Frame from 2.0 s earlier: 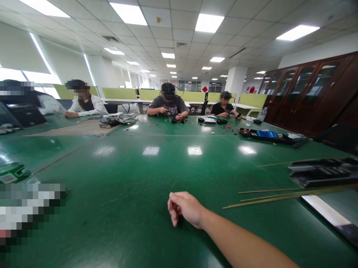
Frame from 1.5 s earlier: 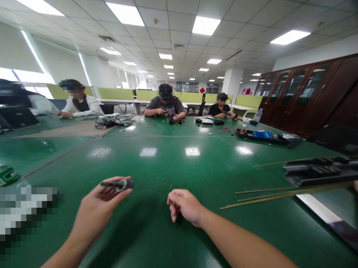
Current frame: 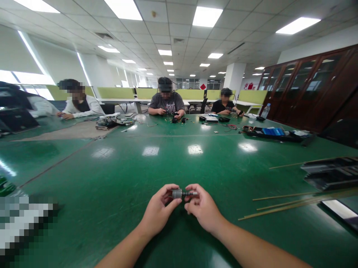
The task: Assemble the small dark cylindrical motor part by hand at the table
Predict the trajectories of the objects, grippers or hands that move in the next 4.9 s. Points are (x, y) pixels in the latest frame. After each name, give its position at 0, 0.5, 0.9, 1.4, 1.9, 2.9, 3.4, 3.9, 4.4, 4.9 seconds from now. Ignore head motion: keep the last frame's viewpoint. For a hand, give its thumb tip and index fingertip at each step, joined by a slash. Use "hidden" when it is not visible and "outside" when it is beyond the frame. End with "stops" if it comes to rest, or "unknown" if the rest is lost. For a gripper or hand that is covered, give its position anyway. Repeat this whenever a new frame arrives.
right hand: (186, 205)/(187, 191) (185, 203)/(186, 197) (185, 202)/(187, 196) (185, 199)/(187, 198) stops

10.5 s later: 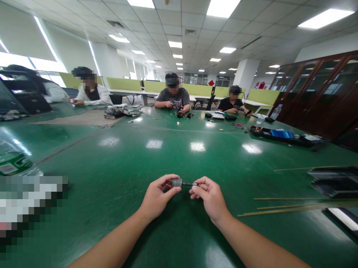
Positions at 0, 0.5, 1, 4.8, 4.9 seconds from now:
small dark cylindrical motor part with shaft: (178, 182) (178, 182) (175, 179) (179, 194) (180, 194)
left hand: (180, 188)/(179, 178) (179, 187)/(179, 177) (175, 184)/(174, 175) (181, 201)/(184, 187) (182, 201)/(185, 186)
right hand: (193, 186)/(195, 185) (194, 185)/(196, 185) (194, 184)/(196, 184) (211, 177)/(214, 162) (206, 184)/(207, 168)

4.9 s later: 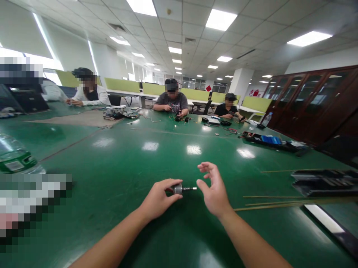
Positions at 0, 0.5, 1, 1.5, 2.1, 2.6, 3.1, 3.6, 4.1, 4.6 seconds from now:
right hand: (202, 180)/(203, 166) (186, 198)/(184, 187) (185, 196)/(183, 192) stops

